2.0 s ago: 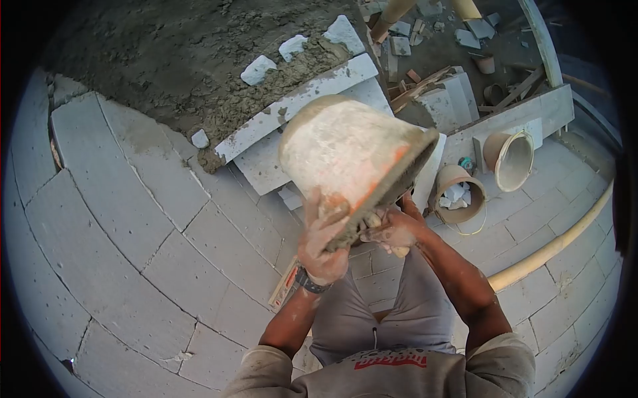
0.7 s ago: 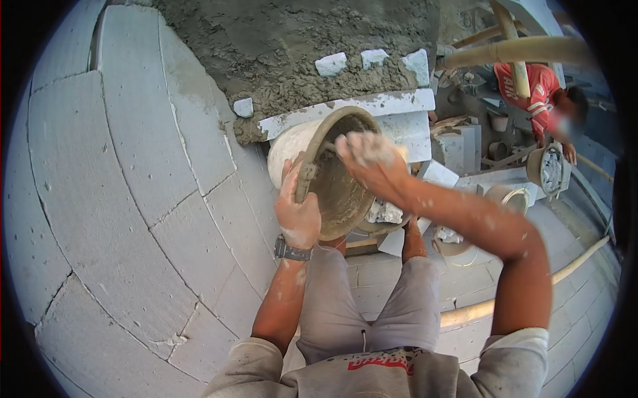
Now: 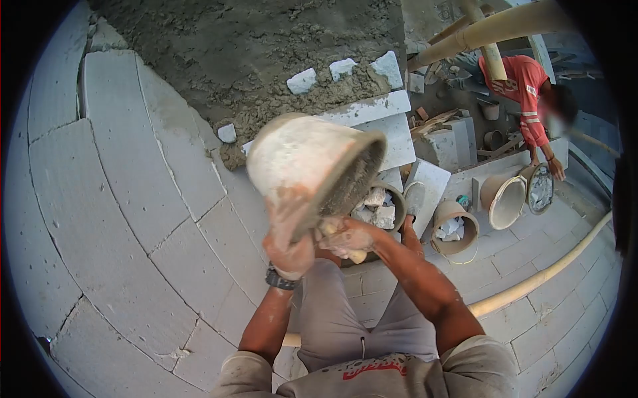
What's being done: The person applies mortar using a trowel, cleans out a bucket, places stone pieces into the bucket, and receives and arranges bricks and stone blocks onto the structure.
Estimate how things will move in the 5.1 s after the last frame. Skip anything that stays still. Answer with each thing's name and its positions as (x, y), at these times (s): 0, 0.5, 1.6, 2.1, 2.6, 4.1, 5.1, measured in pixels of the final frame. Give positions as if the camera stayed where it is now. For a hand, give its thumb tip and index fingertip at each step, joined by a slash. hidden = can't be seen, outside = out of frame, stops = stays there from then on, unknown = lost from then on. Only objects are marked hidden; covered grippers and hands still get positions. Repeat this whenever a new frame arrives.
mortar-stained bucket: (315, 171) (266, 158) (227, 167) (308, 180) (409, 142) (491, 91) (491, 91)
trowel with wooden handle: (341, 239) (323, 97) (302, 133) (424, 192) (513, 253) (560, 277) (559, 276)
left hand: (296, 226)/(303, 199) (221, 198)/(205, 184) (229, 204)/(206, 200) (325, 217)/(300, 191) (470, 175)/(462, 157) (527, 220)/(527, 208) (575, 216)/(584, 196)
right hand: (320, 247)/(321, 240) (327, 154)/(331, 142) (315, 197)/(316, 190) (411, 216)/(418, 211) (501, 265)/(499, 264) (556, 268)/(551, 277) (550, 266)/(549, 275)

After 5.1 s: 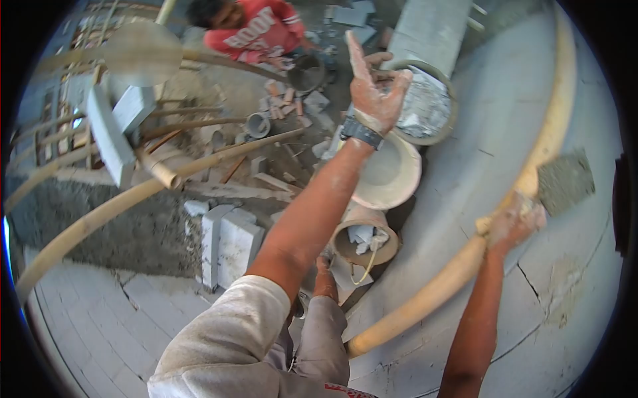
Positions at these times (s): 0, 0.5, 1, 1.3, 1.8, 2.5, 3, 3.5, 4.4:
trowel with wooden handle: (558, 187) (556, 188) (557, 184) (557, 183) (560, 181) (540, 177) (507, 178) (354, 248) (354, 217)
brown bucket with yellow handle: (365, 239) (365, 239) (365, 239) (365, 239) (365, 239) (365, 237) (335, 247) (330, 223) (329, 219)
left hand: (406, 77)/(345, 37) (335, 244)/(327, 232) (317, 232)/(312, 221) (313, 221)/(307, 208) (297, 245)/(291, 236) (375, 292)/(370, 266) (332, 293)/(330, 270) (285, 254)/(283, 243) (318, 231)/(311, 216)
right hand: (510, 193)/(535, 203) (521, 188)/(533, 203) (514, 188)/(538, 200) (517, 186)/(536, 197) (515, 184)/(543, 192) (528, 189)/(529, 197) (470, 216)/(473, 209) (334, 267)/(344, 269) (331, 241)/(350, 237)

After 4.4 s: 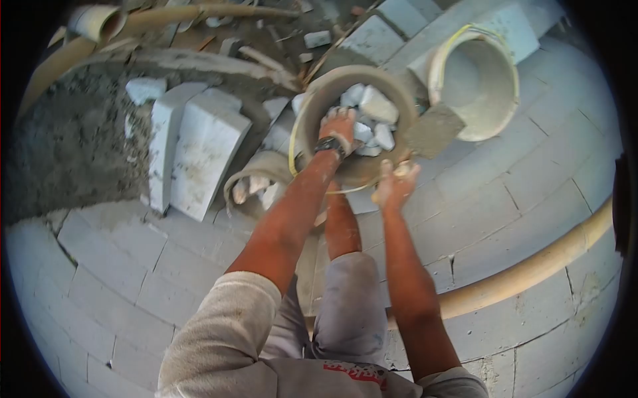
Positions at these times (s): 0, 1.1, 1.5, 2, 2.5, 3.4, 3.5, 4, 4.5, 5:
trowel with wooden handle: (429, 137) (401, 118) (403, 120) (407, 130) (415, 143) (411, 137) (412, 138) (413, 142) (405, 142) (413, 135)
brown bucket with yellow handle: (357, 124) (329, 131) (331, 130) (331, 134) (338, 131) (331, 129) (328, 131) (330, 129) (325, 135) (329, 126)
grey stone piece: hidden (332, 113) (233, 204) (253, 204) (253, 204) (253, 204) (253, 204) hidden hidden hidden
pale stone shard: hidden hidden (357, 141) (357, 141) (352, 146) (233, 225) (245, 207) (241, 194) stops
flat white stone shard: hidden hidden hidden hidden hidden hidden hidden hidden (337, 127) (260, 196)
left hand: (361, 142)/(353, 115) (337, 113)/(344, 95) (235, 219)/(221, 209) (357, 152)/(346, 147) (351, 155)/(335, 149) (246, 230)/(233, 230) (256, 216)/(245, 213) (345, 130)/(349, 135) (335, 133)/(335, 136) (253, 214)/(249, 210)
right hand: (385, 162)/(413, 163) (362, 164)/(388, 153) (366, 161)/(386, 157) (363, 168)/(386, 162) (361, 171)/(391, 170) (357, 167)/(387, 164) (355, 167)/(387, 166) (354, 171)/(385, 169) (350, 174)/(384, 169) (357, 165)/(381, 157)

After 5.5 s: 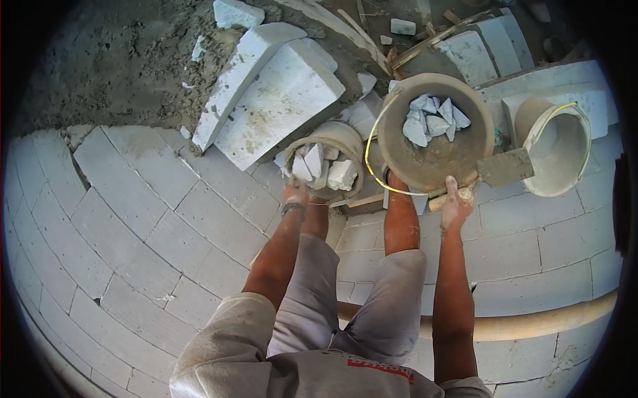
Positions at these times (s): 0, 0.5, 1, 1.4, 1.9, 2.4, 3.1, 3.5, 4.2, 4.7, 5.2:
trowel with wooden handle: (496, 172) (510, 162) (542, 110) (547, 63) (482, 91) (468, 153) (462, 134) stops
brown bucket with yellow handle: (435, 132) (442, 123) (474, 53) (483, 13) outside stops
stack of orange bricks: hidden hidden hidden hidden hidden hidden (488, 70) (370, 123) (221, 153) (237, 142) (239, 139)
left hand: (307, 180)/(294, 177) (312, 179)/(294, 164) (327, 78)/(305, 52) (372, 115)/(356, 91) (382, 147)/(371, 128) (403, 114)/(393, 102) (450, 62)/(469, 66) (368, 104)/(393, 96) (214, 151)/(220, 156) (224, 138)/(225, 143) (223, 137)/(204, 148)
right hand: (451, 177)/(462, 174) (457, 171)/(465, 168) (488, 99)/(495, 107) (499, 41)/(502, 56) (456, 118)/(469, 128) (449, 165)/(452, 172) (490, 95)/(508, 62) (358, 176)/(399, 106) (222, 146)/(231, 136) (230, 143)/(243, 117) (244, 150)/(259, 126)

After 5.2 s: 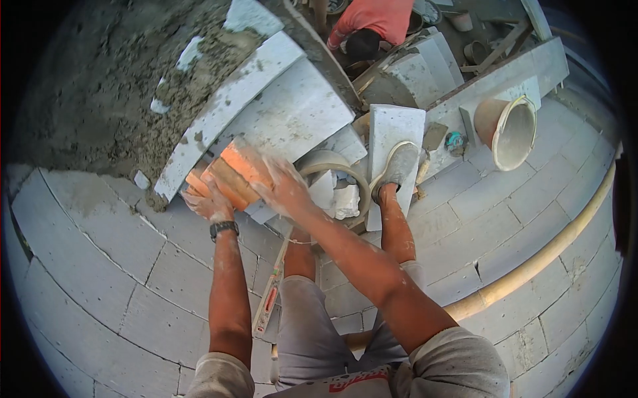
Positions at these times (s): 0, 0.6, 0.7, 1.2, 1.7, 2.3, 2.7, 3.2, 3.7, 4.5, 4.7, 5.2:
long white block piece: hidden hidden hidden (414, 24) (447, 80) (419, 140) (379, 137) (397, 137) (414, 107) (385, 83) (383, 79) (355, 26)
beige stone chunk: hidden hidden hidden hidden (419, 21) (419, 21) (292, 95) (273, 130) stops
left hand: (211, 175)/(181, 193) (352, 208)/(338, 182) (354, 190)/(339, 163) (341, 114)/(297, 91) (445, 109)/(421, 87) (353, 104)/(306, 112) (310, 107)/(271, 92) (314, 152)/(270, 129) (362, 131)/(314, 87) (353, 132)/(311, 88) (352, 132)/(312, 89) unknown
right hand: (255, 184)/(268, 154) (416, 189)/(419, 189) (418, 183)/(421, 184) (425, 115)/(427, 117) (473, 78)/(468, 98) (441, 163)/(431, 144) (399, 162)/(396, 137) (431, 150)/(402, 140) (437, 101)/(425, 108) (411, 66)/(403, 77) (407, 61)/(400, 74) (394, 56)/(400, 67)

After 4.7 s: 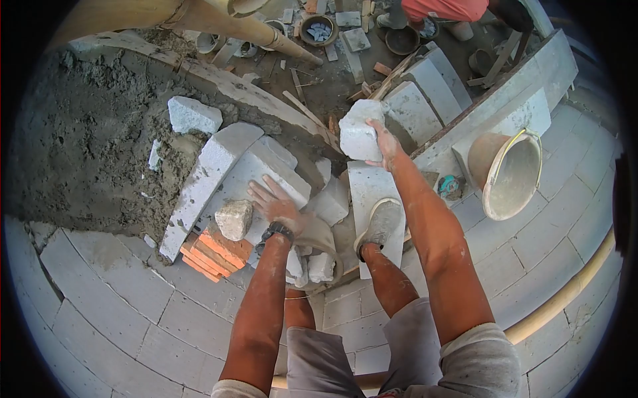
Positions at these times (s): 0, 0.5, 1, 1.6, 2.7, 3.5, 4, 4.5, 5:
long white block piece: (361, 130) (328, 70) stops
beige stone chunk: (233, 220) (233, 220) (233, 220) (233, 220) (221, 227) (291, 304) (299, 296) stops
right hand: (369, 120)/(370, 130) (359, 111)/(373, 117) (389, 206)/(392, 207) (358, 349)/(376, 331) (358, 333)/(373, 321) (354, 334)/(373, 320) (371, 305)/(383, 299) (367, 142)/(388, 117) (352, 157)/(372, 137)

